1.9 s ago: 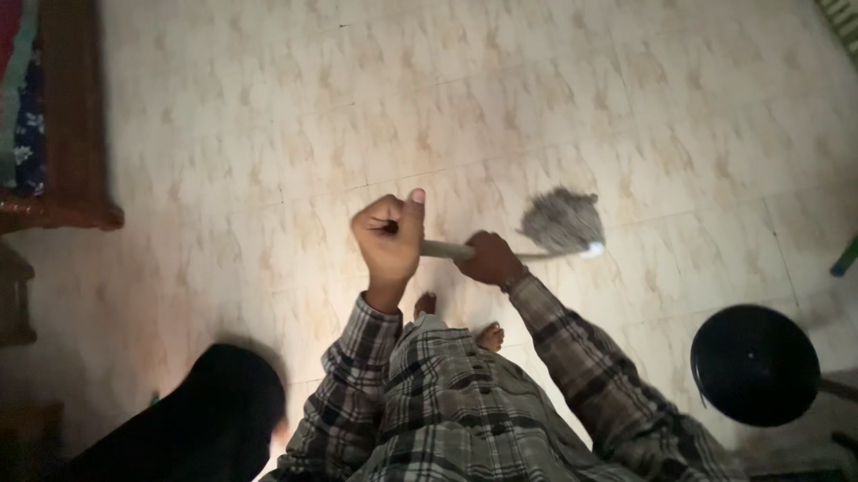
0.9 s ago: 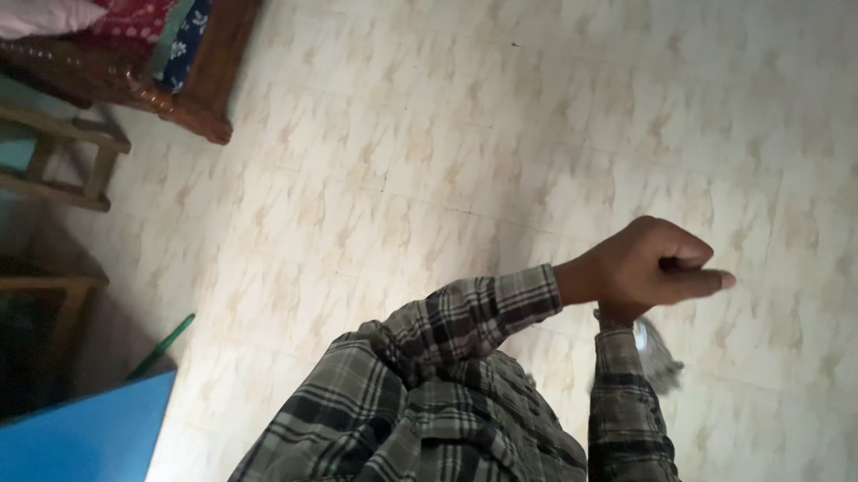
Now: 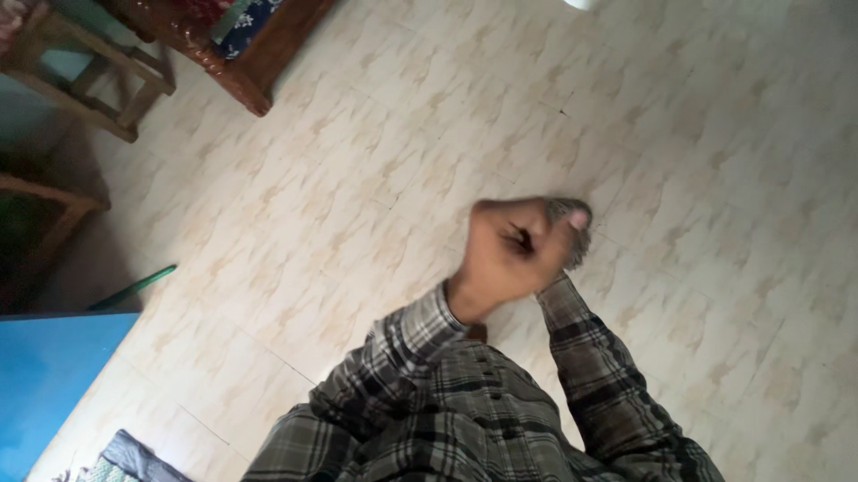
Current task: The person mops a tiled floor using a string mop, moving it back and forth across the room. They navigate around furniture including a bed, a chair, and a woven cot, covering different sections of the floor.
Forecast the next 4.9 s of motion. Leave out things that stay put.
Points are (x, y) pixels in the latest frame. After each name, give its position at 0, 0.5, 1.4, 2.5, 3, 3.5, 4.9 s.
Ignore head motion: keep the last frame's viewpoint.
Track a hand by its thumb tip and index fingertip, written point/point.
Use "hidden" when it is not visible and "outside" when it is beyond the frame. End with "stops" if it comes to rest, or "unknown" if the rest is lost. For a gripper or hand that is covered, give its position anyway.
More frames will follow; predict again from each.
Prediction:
string mop with grey head and long handle: (579, 241) (618, 288) (502, 95) outside outside outside outside
left hand: (570, 215)/(525, 254) (538, 132)/(511, 173) outside/(469, 2) outside outside outside outside
right hand: (534, 219)/(521, 228) (509, 242)/(525, 255) (513, 58)/(518, 56) (371, 69)/(386, 67) (465, 57)/(477, 63) (526, 24)/(532, 33) outside

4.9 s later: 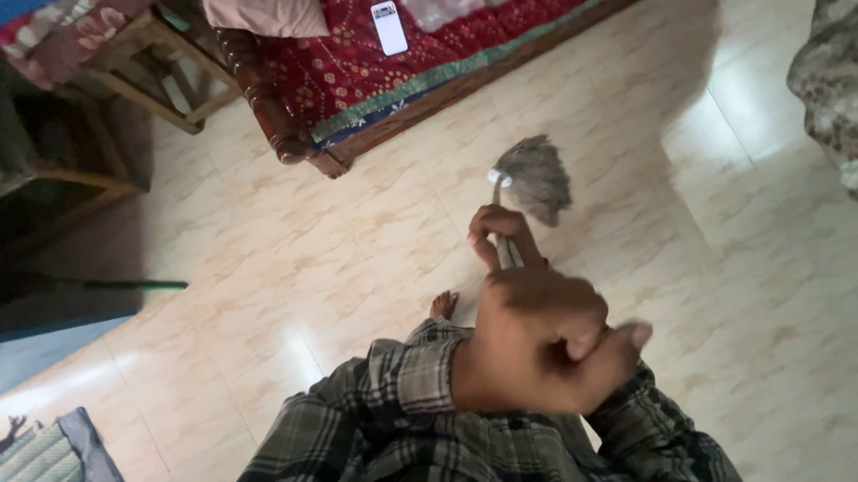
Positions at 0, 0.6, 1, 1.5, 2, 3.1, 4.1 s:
string mop with grey head and long handle: (528, 178) (648, 127) (722, 104) (750, 145) (668, 224) hidden (439, 75)
left hand: (630, 330)/(543, 361) (806, 323)/(702, 331) (790, 198)/(720, 201) (734, 108)/(694, 113) (711, 116)/(666, 122) outside (558, 201)/(552, 213)
right hand: (470, 243)/(483, 233) (576, 226)/(599, 233) (669, 174)/(673, 191) (667, 168)/(681, 168) (626, 209)/(627, 225) (752, 79)/(749, 95) (485, 200)/(506, 186)

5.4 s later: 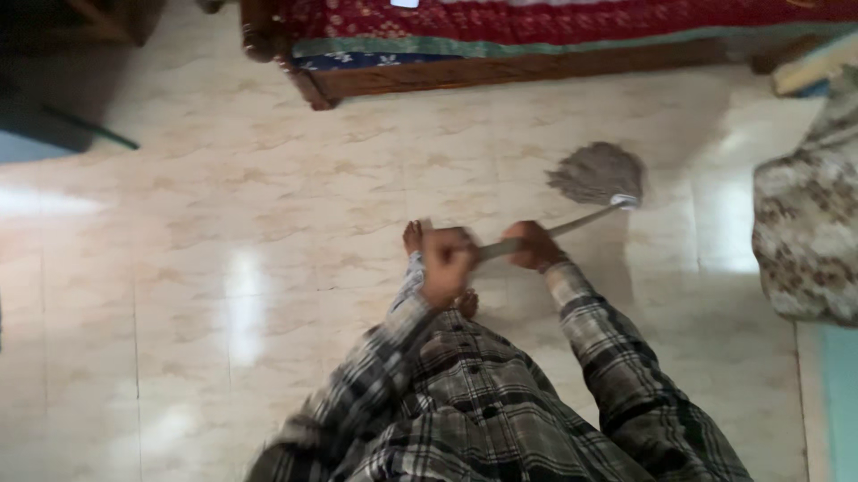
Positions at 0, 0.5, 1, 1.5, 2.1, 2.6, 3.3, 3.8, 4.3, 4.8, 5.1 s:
string mop with grey head and long handle: (603, 179) (751, 367) (671, 459) (493, 320) (145, 49) (291, 175) (550, 442) outside (398, 437) (404, 242) (418, 283)
left hand: (471, 246)/(467, 254) (678, 325)/(642, 319) (713, 422)/(683, 387) (502, 234)/(445, 221) outside outside (505, 326)/(487, 340) outside/(493, 476) (422, 402)/(382, 385) (185, 211)/(183, 216) (244, 117)/(213, 97)
right hand: (507, 254)/(514, 250) (619, 320)/(623, 321) (638, 364)/(650, 372) (493, 228)/(502, 232) (148, 217)/(195, 206) (214, 242)/(243, 242) (495, 353)/(503, 372) (480, 440)/(488, 450) (447, 386)/(414, 374) (334, 185)/(350, 198) (307, 182)/(321, 187)

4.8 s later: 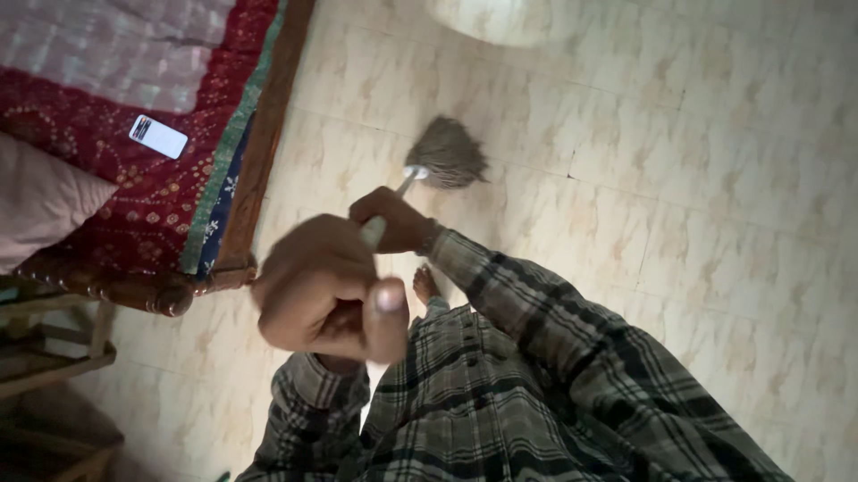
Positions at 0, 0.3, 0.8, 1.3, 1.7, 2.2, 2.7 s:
string mop with grey head and long handle: (441, 157) (478, 172) (609, 212) (684, 175) (787, 116) (854, 14) outside
left hand: (377, 257)/(370, 291) (290, 207)/(255, 240) (422, 320)/(411, 323) (548, 341)/(543, 332) (696, 213)/(686, 205) outside outside
right hand: (349, 239)/(366, 232) (337, 266)/(346, 258) (445, 326)/(452, 319) (547, 313)/(546, 307) (621, 202)/(627, 208) (734, 34)/(739, 23) outside

